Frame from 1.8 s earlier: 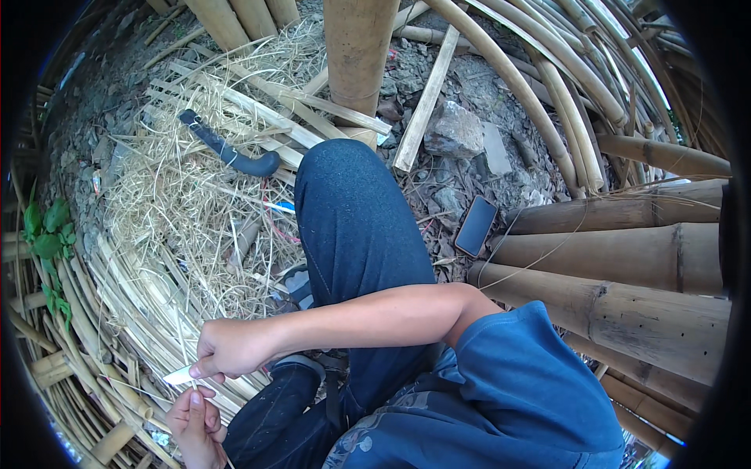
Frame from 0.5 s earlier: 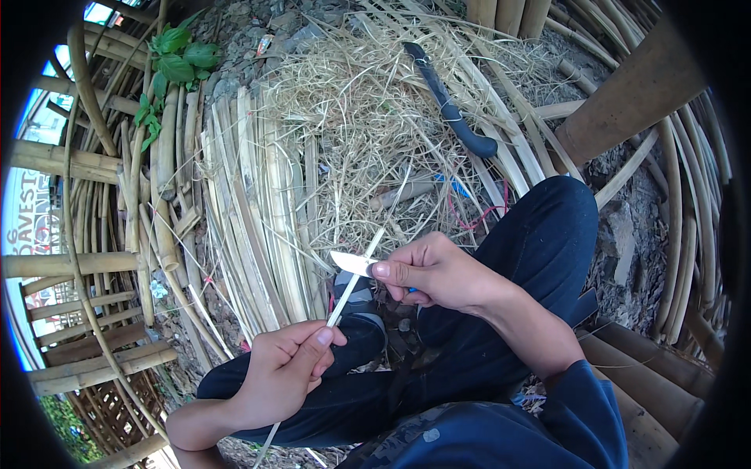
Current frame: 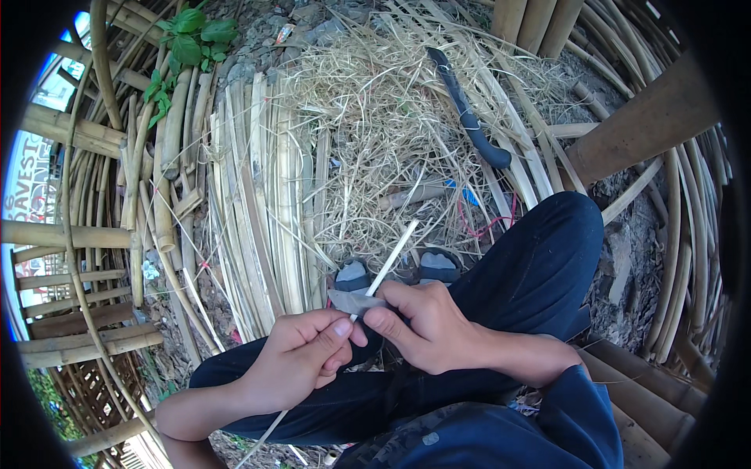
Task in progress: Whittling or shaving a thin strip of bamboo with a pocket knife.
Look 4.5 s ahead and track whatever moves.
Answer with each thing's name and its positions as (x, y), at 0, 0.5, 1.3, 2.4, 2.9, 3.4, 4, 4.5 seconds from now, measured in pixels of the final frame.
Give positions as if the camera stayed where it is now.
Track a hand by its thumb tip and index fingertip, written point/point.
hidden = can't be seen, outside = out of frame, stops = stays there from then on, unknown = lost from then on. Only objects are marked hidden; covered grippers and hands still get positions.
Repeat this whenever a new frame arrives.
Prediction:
thin bamboo strip: (351, 320) (352, 319) (342, 324) (347, 322) (347, 317) (347, 323) (322, 328) (317, 324)
blue-handled knife: (381, 311) (386, 288) (441, 203) (395, 255) (381, 282) (388, 270) (393, 243) (401, 229)
left hand: (340, 321)/(357, 337) (349, 326)/(358, 348) (335, 329)/(346, 351) (346, 312)/(355, 340) (344, 314)/(353, 342) (343, 321)/(351, 350) (331, 305)/(335, 333) (319, 306)/(325, 338)
right hand: (374, 309)/(389, 312) (368, 301)/(393, 293) (435, 196)/(437, 226) (370, 271)/(402, 270) (362, 289)/(394, 281) (369, 282)/(398, 279) (379, 245)/(405, 245) (385, 219)/(379, 237)

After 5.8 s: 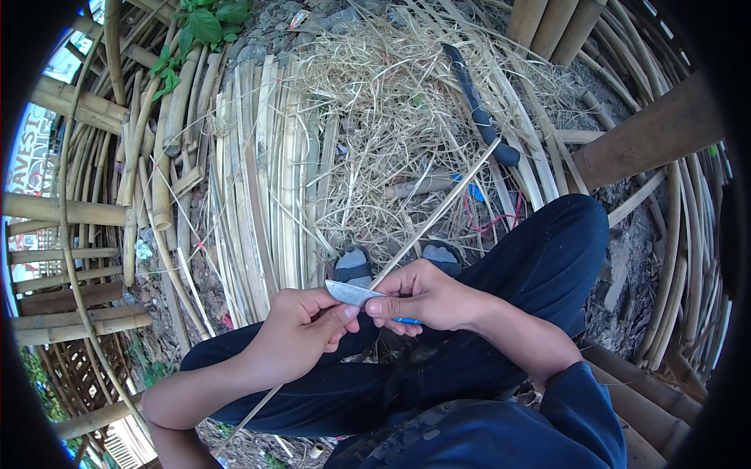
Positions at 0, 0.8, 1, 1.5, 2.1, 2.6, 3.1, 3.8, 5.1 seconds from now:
thin bamboo strip: (360, 301) (360, 297) (355, 296) (361, 298) (361, 296) (341, 300) (352, 306) (338, 308) (327, 288)
blue-handled knife: (375, 303) (370, 304) (388, 286) (367, 304) (377, 294) (424, 238) (374, 295) (410, 258) (476, 184)
left hand: (352, 307)/(358, 322) (349, 314)/(354, 331) (344, 308)/(358, 312) (346, 308)/(361, 311) (340, 312)/(357, 318) (324, 321)/(341, 324) (339, 322)/(353, 328) (320, 325)/(338, 331) (276, 328)/(294, 335)
right hand: (368, 304)/(373, 321) (368, 305)/(382, 326) (381, 288)/(391, 308) (368, 298)/(381, 320) (376, 288)/(389, 314) (423, 235)/(428, 265) (369, 293)/(382, 318) (405, 253)/(414, 281) (476, 173)/(478, 207)

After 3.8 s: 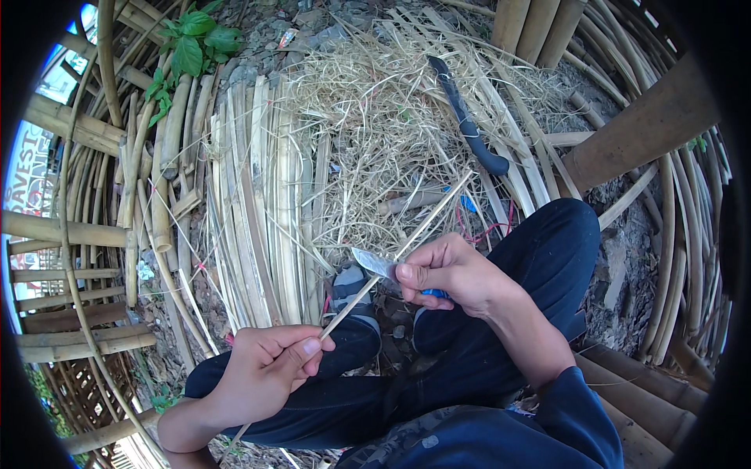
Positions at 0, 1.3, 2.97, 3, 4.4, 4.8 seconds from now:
thin bamboo strip: (332, 325) (321, 307) (231, 295) (244, 296) (212, 297) (332, 312)
blue-handled knife: (399, 274) (461, 198) (482, 180) (471, 181) (469, 183) (449, 208)
left hand: (316, 342)/(333, 346) (275, 345)/(292, 351) (196, 343)/(212, 351) (207, 347)/(224, 354) (192, 365)/(206, 382) (272, 375)/(281, 387)
right hand: (394, 271)/(404, 296) (460, 187)/(465, 221) (481, 172)/(474, 184) (471, 178)/(461, 191) (459, 171)/(459, 194) (416, 210)/(407, 214)

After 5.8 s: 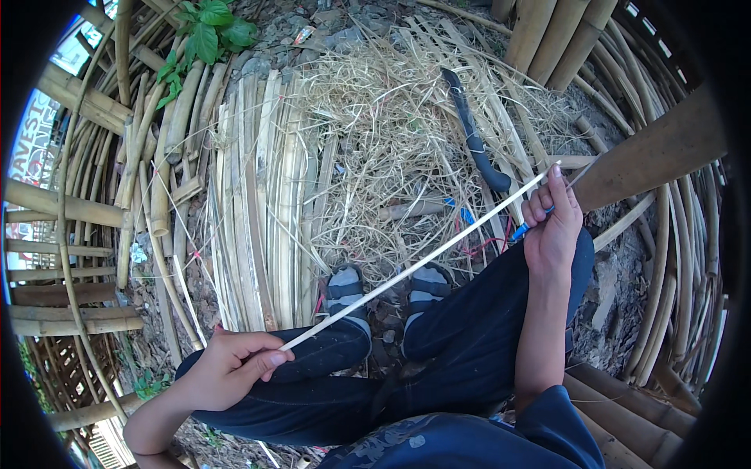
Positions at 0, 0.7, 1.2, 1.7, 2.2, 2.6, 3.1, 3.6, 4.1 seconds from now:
thin bamboo strip: (378, 291) (351, 307) (361, 306) (364, 301) (354, 286) (354, 291) (344, 287) (341, 303) (342, 310)
blue-handled knife: (552, 206) (414, 245) (497, 208) (479, 211) (363, 297) (357, 307) (385, 273) (362, 293) (355, 299)
left hand: (282, 355)/(290, 355) (333, 328)/(348, 329) (324, 339)/(344, 332) (335, 329)/(348, 335) (331, 315)/(348, 320) (329, 320)/(345, 325) (318, 318)/(335, 323) (337, 304)/(351, 317) (341, 308)/(354, 324)
right hand: (562, 170)/(550, 176) (393, 248)/(389, 253) (492, 181)/(484, 191) (468, 192)/(466, 206) (366, 294)/(369, 317) (358, 307)/(365, 331) (386, 273)/(389, 300) (365, 294)/(373, 319) (357, 296)/(364, 322)

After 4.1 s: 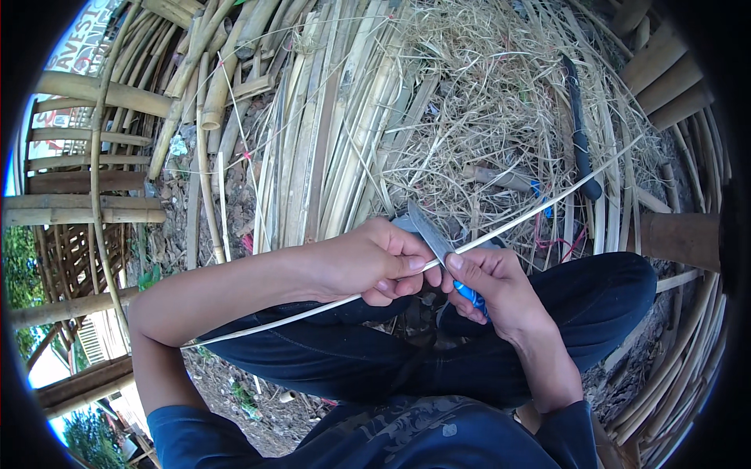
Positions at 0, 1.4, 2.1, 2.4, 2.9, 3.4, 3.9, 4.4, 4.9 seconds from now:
thin bamboo strip: (428, 265) (429, 236) (391, 226) (439, 261) (448, 262) (475, 262) (492, 256) (455, 259) (448, 257)
blue-handled knife: (449, 258) (516, 232) (519, 220) (413, 299) (504, 232) (580, 215) (591, 216) (507, 239) (427, 293)
left hand: (430, 263)/(435, 286) (380, 256)/(392, 274) (334, 274)/(355, 278) (386, 302)/(399, 315) (405, 298)/(431, 292) (402, 308)/(427, 301) (399, 309)/(422, 305) (409, 299)/(427, 300) (402, 292)/(412, 301)
right hand: (455, 255)/(448, 287) (521, 230)/(512, 253) (517, 230)/(503, 250) (397, 307)/(426, 304) (474, 226)/(468, 243) (558, 190)/(546, 208) (576, 190)/(556, 203) (478, 236)/(467, 253) (434, 290)/(429, 316)

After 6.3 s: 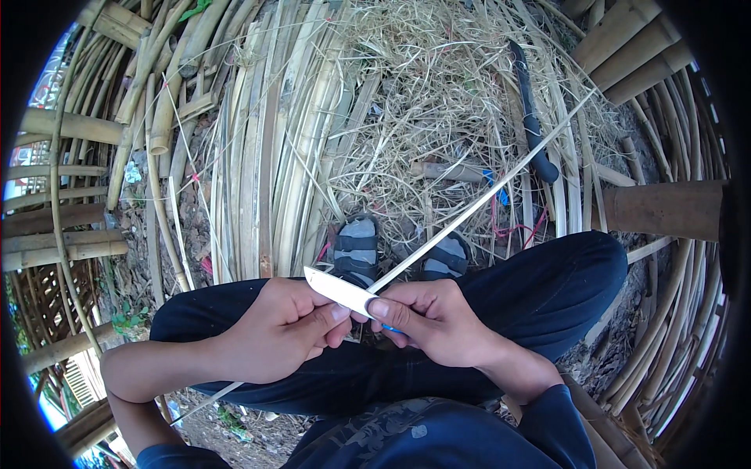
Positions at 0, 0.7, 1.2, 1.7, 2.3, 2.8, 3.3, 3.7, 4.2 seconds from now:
thin bamboo strip: (395, 271) (379, 269) (389, 263) (386, 252) (379, 248) (397, 247) (404, 239) (405, 230) (397, 228)
blue-handled knife: (370, 305) (406, 264) (369, 297) (386, 270) (432, 237) (388, 278) (403, 265) (447, 223) (460, 213)
left hand: (341, 314)/(358, 326) (341, 309)/(358, 317) (337, 311)/(352, 316) (337, 307)/(355, 297) (322, 309)/(344, 288) (327, 310)/(351, 290) (323, 313)/(345, 296) (315, 317)/(333, 306) (300, 324)/(321, 317)
right hand: (376, 304)/(378, 330) (413, 259)/(410, 290) (374, 293)/(374, 319) (395, 267)/(390, 296) (429, 237)/(418, 270) (393, 275)/(391, 303) (411, 258)/(406, 290) (453, 219)/(445, 250) (463, 209)/(454, 240)

